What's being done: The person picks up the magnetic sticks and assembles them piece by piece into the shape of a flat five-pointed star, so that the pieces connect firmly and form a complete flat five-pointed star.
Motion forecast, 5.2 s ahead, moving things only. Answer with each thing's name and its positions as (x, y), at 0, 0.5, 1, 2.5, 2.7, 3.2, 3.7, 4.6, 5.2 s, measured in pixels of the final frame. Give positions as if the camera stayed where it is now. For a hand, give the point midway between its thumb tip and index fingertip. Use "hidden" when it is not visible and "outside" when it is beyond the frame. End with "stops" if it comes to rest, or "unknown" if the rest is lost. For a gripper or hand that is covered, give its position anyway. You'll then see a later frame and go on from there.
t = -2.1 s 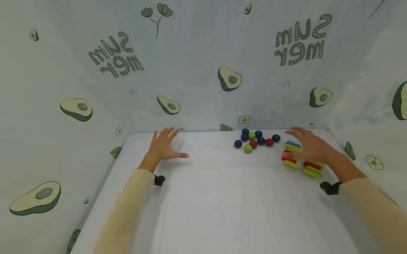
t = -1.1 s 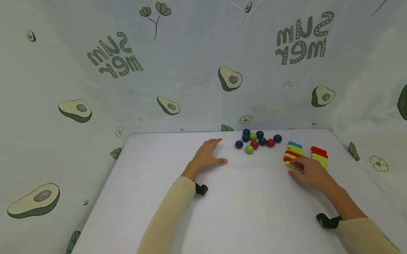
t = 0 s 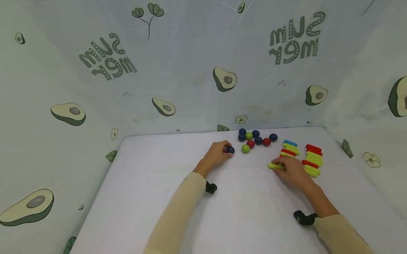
dark blue magnetic ball: (231, 150) (219, 164) (213, 173) (201, 180) (200, 181) (201, 179) (200, 177) (197, 188) (195, 189)
yellow-green magnetic stick: (275, 167) (255, 167) (227, 170) (210, 177) (209, 177) (210, 176) (210, 175) (207, 176) (205, 177)
green magnetic ball: (245, 149) (245, 149) (245, 149) (245, 149) (245, 150) (236, 160) (222, 167) (212, 172) (210, 172)
left hand: (240, 151) (228, 166) (223, 174) (219, 180) (218, 180) (220, 179) (219, 177) (216, 174) (215, 173)
right hand: (281, 168) (260, 168) (232, 171) (252, 149) (251, 150) (244, 160) (229, 167) (236, 167) (290, 161)

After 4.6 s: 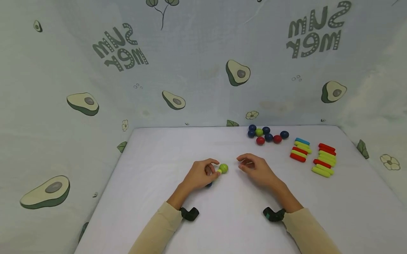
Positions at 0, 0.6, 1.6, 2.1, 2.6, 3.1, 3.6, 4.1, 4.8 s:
dark blue magnetic ball: (209, 185) (207, 185) (207, 185) (208, 185) (209, 184) (209, 186) (208, 187) (206, 192) (216, 195)
yellow-green magnetic stick: (218, 172) (216, 173) (214, 178) (215, 177) (216, 177) (215, 179) (212, 179) (209, 183) (215, 183)
green magnetic ball: (223, 169) (221, 169) (221, 168) (221, 168) (223, 167) (221, 167) (216, 167) stops
red magnetic stick: (298, 157) (296, 157) (282, 160) (249, 165) (237, 168) (232, 169) (227, 167) (223, 169) (223, 167)
right hand: (247, 164) (303, 159) (289, 162) (257, 166) (243, 170) (239, 170) (241, 162) (268, 145) (270, 143)

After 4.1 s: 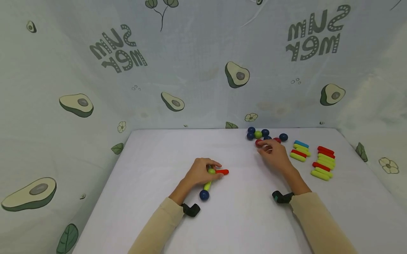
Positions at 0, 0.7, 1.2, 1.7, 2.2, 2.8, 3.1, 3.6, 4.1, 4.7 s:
dark blue magnetic ball: (204, 195) (214, 198) (210, 198) (210, 197) (210, 198) (213, 201) stops
red magnetic ball: (259, 143) (261, 146) (250, 158) (235, 163) (230, 165) (224, 164) stops
yellow-green magnetic stick: (298, 157) (298, 157) (298, 157) (298, 157) (298, 157) (298, 157) (298, 157) (297, 156) (297, 161) (269, 162)
right hand: (267, 147) (269, 146) (259, 157) (243, 163) (238, 165) (259, 154) (276, 146) (299, 154) (304, 162) (275, 163)

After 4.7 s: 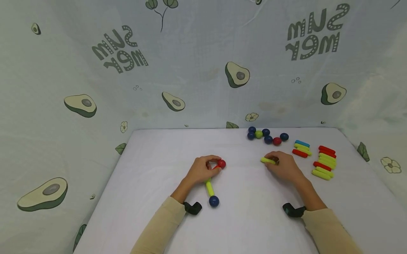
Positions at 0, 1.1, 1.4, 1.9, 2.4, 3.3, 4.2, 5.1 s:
dark blue magnetic ball: (214, 201) (213, 202) (214, 205) (218, 205) (218, 205) (215, 206) (215, 207) (220, 209)
yellow-green magnetic stick: (210, 188) (209, 189) (209, 192) (210, 195) (208, 196) (206, 197) (206, 196) (210, 201)
green magnetic ball: hidden hidden (205, 183) (203, 185) (199, 187) (198, 187) (198, 187) (200, 192)
red magnetic stick: (216, 167) (216, 168) hidden hidden hidden hidden (202, 181) (202, 185)
red magnetic ball: (221, 164) (222, 165) (218, 166) (211, 164) (205, 164) (205, 165) stops
yellow-green magnetic stick: (268, 161) (233, 166) (229, 166) (221, 163) (214, 162) (215, 164) (217, 165) (213, 166)
red magnetic ball: (277, 141) (277, 141) (277, 141) (277, 141) (276, 141) (259, 159) (230, 165) (223, 164)
right hand: (274, 161) (239, 168) (240, 167) (254, 153) (284, 143) (267, 160) (238, 165) (279, 155)

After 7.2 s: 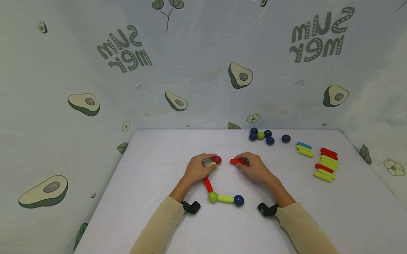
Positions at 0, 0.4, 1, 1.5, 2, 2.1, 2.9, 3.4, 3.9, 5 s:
green magnetic ball: (213, 197) (213, 197) (213, 200) (214, 203) (215, 207) (214, 207) (214, 207) (214, 206) (215, 207) (218, 205)
red magnetic stick: (208, 185) (208, 185) (207, 189) (206, 193) (206, 197) stops
red magnetic ball: hidden hidden hidden (199, 184) (198, 187) (198, 187) (198, 186) (198, 186) (199, 186) (196, 191)
yellow-green magnetic stick: (211, 164) (211, 165) (208, 167) (205, 169) (202, 181) (201, 182) (202, 181) (202, 180) (203, 181) (198, 183)
red magnetic ball: (218, 160) (218, 160) (212, 162) (209, 164) (206, 166) (206, 166) (205, 166) (206, 166) (207, 166) (200, 167)
red magnetic stick: (237, 162) (229, 163) (223, 163) (219, 164) (216, 166) (217, 165) (217, 165) (218, 165) (218, 165) (208, 164)
dark blue magnetic ball: (270, 140) (270, 140) (270, 140) (270, 140) (269, 142) (270, 145) (251, 159) (234, 163) (229, 165) (216, 160)
left hand: (224, 161) (224, 162) (222, 163) (223, 165) (223, 168) (224, 167) (224, 168) (225, 167) (225, 167) (215, 167)
right hand: (245, 163) (237, 164) (244, 160) (276, 144) (277, 143) (279, 144) (260, 160) (243, 165) (243, 164) (314, 156)

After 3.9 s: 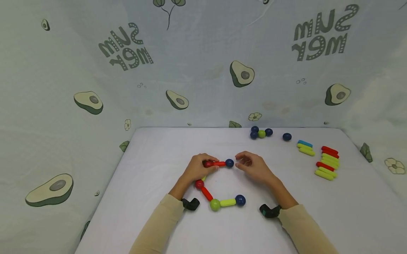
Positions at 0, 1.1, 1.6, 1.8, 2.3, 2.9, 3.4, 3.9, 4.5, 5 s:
dark blue magnetic ball: (240, 200) (240, 191) (243, 194) (246, 196) (247, 196) (246, 196) (247, 197) (245, 185) (241, 175) (239, 173)
yellow-green magnetic stick: (228, 202) (229, 198) (234, 201) (236, 203) (236, 203) (237, 203) (237, 204) (240, 195) (238, 186) (237, 185)
green magnetic ball: (216, 205) (218, 203) (223, 208) (225, 210) (225, 210) (226, 209) (226, 210) (233, 206) (234, 198) (235, 197)
red magnetic stick: (207, 194) (208, 196) (212, 201) (214, 202) (214, 201) (214, 201) (214, 203) (220, 203) (222, 199) (222, 199)
red magnetic ball: (200, 184) (197, 189) (201, 194) (202, 195) (203, 194) (203, 194) (203, 195) (207, 200) stops
yellow-green magnetic stick: (204, 179) (199, 181) (201, 184) (203, 185) (205, 184) (205, 184) (204, 186) stops
red magnetic stick: (219, 164) (209, 163) (211, 166) (214, 167) stops
dark blue magnetic ball: (230, 163) (217, 158) (220, 161) (222, 163) (224, 163) (224, 163) (223, 163) (220, 164) stops
yellow-green magnetic stick: (307, 152) (304, 152) (291, 158) (277, 159) (244, 167) (232, 169) (232, 171) (230, 170) stops
left hand: (226, 165) (216, 165) (219, 169) (221, 169) (226, 167) (227, 167) (229, 165) (231, 165) stops
right hand: (244, 162) (315, 155) (298, 158) (283, 160) (251, 168) (239, 170) (254, 191) (253, 188) (250, 177) (248, 175)

